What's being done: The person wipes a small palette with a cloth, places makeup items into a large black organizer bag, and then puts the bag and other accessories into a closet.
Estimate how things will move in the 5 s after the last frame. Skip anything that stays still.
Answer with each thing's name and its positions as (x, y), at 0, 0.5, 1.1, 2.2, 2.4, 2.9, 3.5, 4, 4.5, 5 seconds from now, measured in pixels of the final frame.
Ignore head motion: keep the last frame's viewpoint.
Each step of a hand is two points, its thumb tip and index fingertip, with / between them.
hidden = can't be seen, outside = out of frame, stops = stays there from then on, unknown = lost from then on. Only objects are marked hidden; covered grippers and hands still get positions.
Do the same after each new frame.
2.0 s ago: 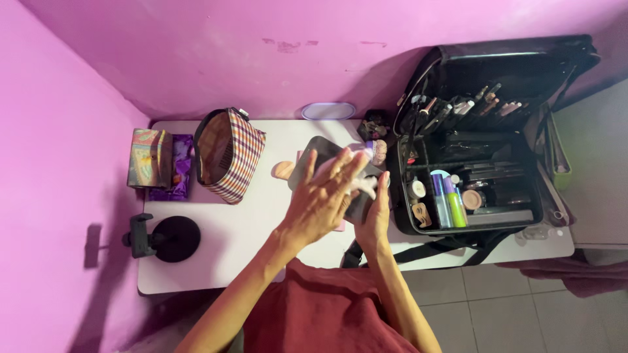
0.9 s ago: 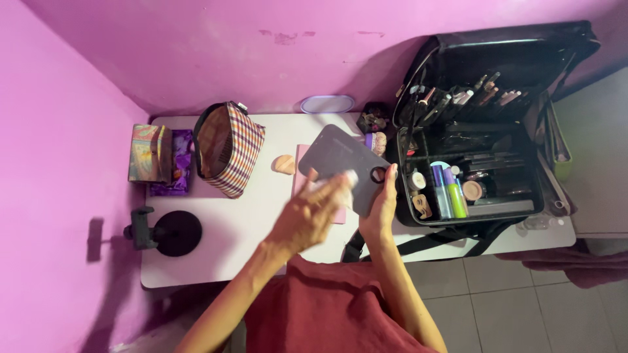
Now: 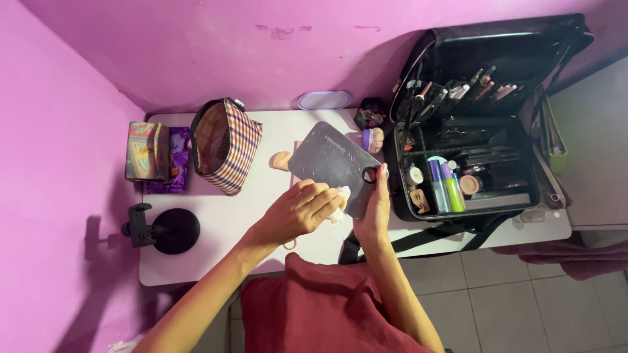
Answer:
metal mixing palette: (334, 167) (333, 168) (345, 164) (350, 162) (357, 163) (357, 175) (447, 164) (572, 106) (543, 90) hidden
crumpled white wipe: (339, 202) (333, 203) (323, 208) (318, 200) (294, 183) (335, 176) (303, 176) (306, 166) stops
black makeup organizer case: (466, 150) (466, 150) (466, 150) (466, 150) (466, 150) (466, 150) (466, 150) (466, 150) (450, 143) (454, 143)
left hand: (327, 204)/(343, 191) (322, 200)/(338, 194) (316, 209)/(322, 204) (313, 193)/(316, 190) (278, 173)/(284, 168) (339, 144)/(333, 141) (301, 166)/(285, 143) (504, 104)/(526, 85) (511, 86)/(518, 78) (516, 84)/(532, 77)
right hand: (386, 169)/(370, 169) (385, 171)/(367, 169) (397, 172)/(376, 172) (399, 170)/(380, 167) (407, 173)/(388, 166) (396, 178)/(380, 184) (487, 172)/(469, 171) (581, 124)/(580, 120) (554, 90)/(555, 80) (509, 95)/(512, 95)

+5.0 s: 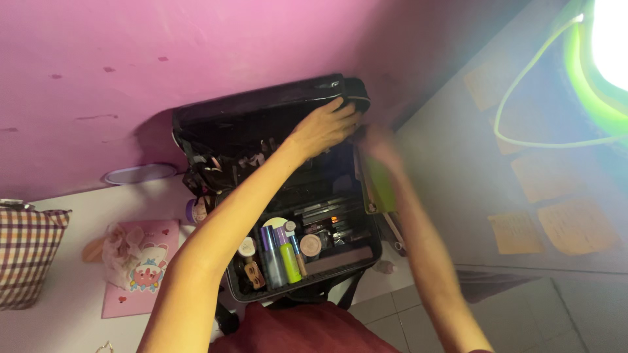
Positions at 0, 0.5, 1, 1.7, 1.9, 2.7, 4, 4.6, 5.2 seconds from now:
peach makeup sponge: (92, 251) (92, 251) (92, 251) (92, 251) (91, 249) (57, 299) (155, 255) (275, 245) (289, 273)
flower-shaped brush with purple base: (197, 211) (197, 211) (197, 211) (211, 239) (204, 256) (177, 283) (177, 283) (177, 283) (188, 270)
hexagonal jar of accessories: (194, 180) (194, 180) (194, 180) (199, 208) (194, 219) stops
left hand: (334, 135)/(347, 125) (286, 149)/(298, 134) (118, 232)/(100, 220) (113, 284)/(104, 262) (113, 276)/(109, 244) (66, 296)/(65, 286) (155, 260)/(158, 250) (219, 253)/(223, 242) (200, 285)/(190, 250)
right hand: (350, 137)/(358, 134) (323, 160)/(342, 132) (209, 235)/(201, 211) (226, 245)/(212, 225) (222, 259)/(197, 236) (127, 340)/(122, 331) (260, 201)/(270, 195) (284, 251)/(285, 250) (299, 272)/(289, 267)

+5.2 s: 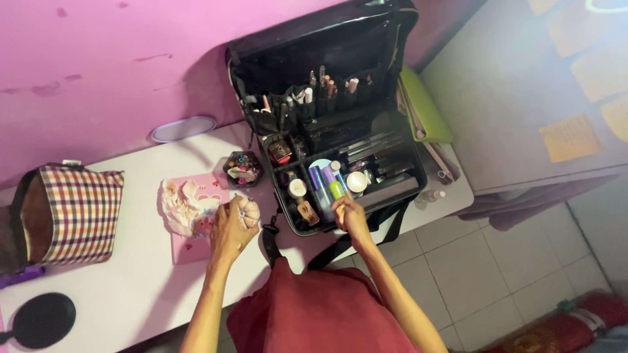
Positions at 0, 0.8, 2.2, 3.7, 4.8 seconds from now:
flower-shaped brush with purple base: (247, 213) (337, 194) (384, 115) stops
green binder: (424, 106) (424, 106) (424, 106) (424, 106) (477, 80)
left hand: (256, 229)/(241, 199) (335, 216)/(334, 173) (302, 148)/(316, 135) (308, 149)/(317, 138) (365, 146)/(372, 126)
right hand: (345, 210)/(335, 207) (343, 205)/(336, 211) (373, 117)/(378, 116) (368, 119)/(376, 108) (493, 113)/(491, 118)

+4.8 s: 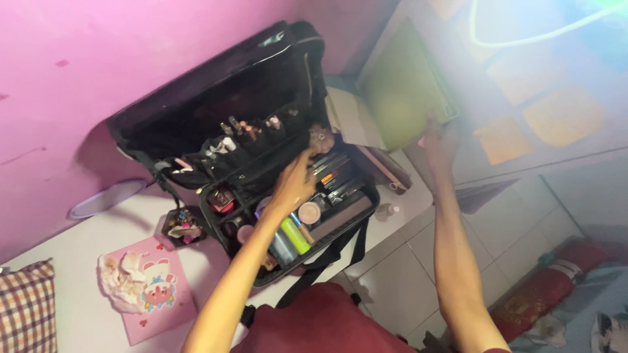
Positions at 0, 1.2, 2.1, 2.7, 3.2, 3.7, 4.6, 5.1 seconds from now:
black makeup organizer case: (265, 172) (265, 172) (265, 172) (265, 172) (265, 172) (277, 173) (274, 182) (274, 182)
peach makeup sponge: hidden hidden hidden (390, 179) (384, 187) (375, 199) hidden hidden
hexagonal jar of accessories: (184, 227) (184, 227) (184, 227) (184, 227) (184, 227) (184, 225) (78, 258) (42, 290)
plaid zip pouch: (25, 309) (25, 309) (25, 309) (25, 309) (25, 309) (25, 309) (25, 309) (40, 295)
green binder: (407, 86) (424, 77) (424, 77) (424, 77) (424, 77) (424, 77) hidden hidden
beige flat pouch: (351, 118) (363, 77) (366, 80) (366, 80) (366, 80) (366, 80) (366, 80) hidden
left hand: (309, 174)/(312, 151) (379, 142)/(378, 128) (304, 158)/(313, 147) (197, 217)/(202, 204) (159, 283)/(159, 272) (213, 236)/(163, 217) (126, 253)/(60, 247) outside
right hand: (430, 115)/(431, 118) (378, 216)/(405, 188) (381, 161)/(384, 161) (394, 171)/(397, 164) (371, 172)/(396, 158) (300, 218)/(302, 197) (188, 281)/(171, 267) (127, 291)/(105, 273)

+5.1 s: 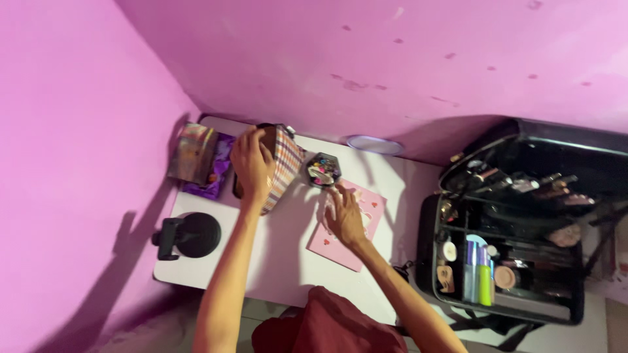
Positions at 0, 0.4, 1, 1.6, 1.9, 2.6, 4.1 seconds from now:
plaid zip pouch: (273, 167) (276, 176) (277, 179) (278, 177) (275, 187) (282, 168) (212, 154)
left hand: (261, 146)/(260, 133) (276, 144)/(299, 128) (291, 141)/(300, 136) (273, 147)/(290, 138) (277, 152)/(298, 146) (217, 188)/(221, 190) (194, 190)/(187, 153)
right hand: (327, 212)/(330, 189) (320, 158)/(318, 143) (301, 149)/(300, 137) (299, 139)/(295, 133) (299, 156)/(297, 150) (325, 115)/(319, 121) (270, 153)/(260, 144)

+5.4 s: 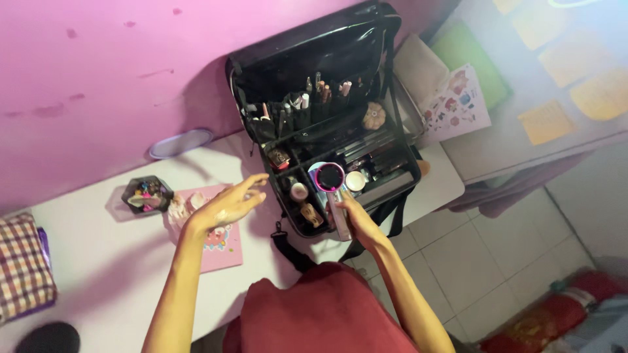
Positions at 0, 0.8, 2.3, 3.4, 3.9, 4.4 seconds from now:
black makeup organizer case: (329, 137) (329, 137) (331, 138) (341, 163) (347, 157) (349, 152)
purple hair-dryer-shaped mini fan: (333, 191) (228, 211) (245, 194) stops
left hand: (263, 197)/(264, 178) (225, 206)/(214, 200) (261, 121)/(230, 117) (294, 207)/(266, 194) (269, 159)/(262, 142) (278, 171)/(267, 150)
right hand: (341, 201)/(331, 192) (291, 218)/(282, 209) (378, 78)/(387, 76) (415, 170)/(424, 165) (404, 172)/(398, 172) (426, 136)/(388, 124)

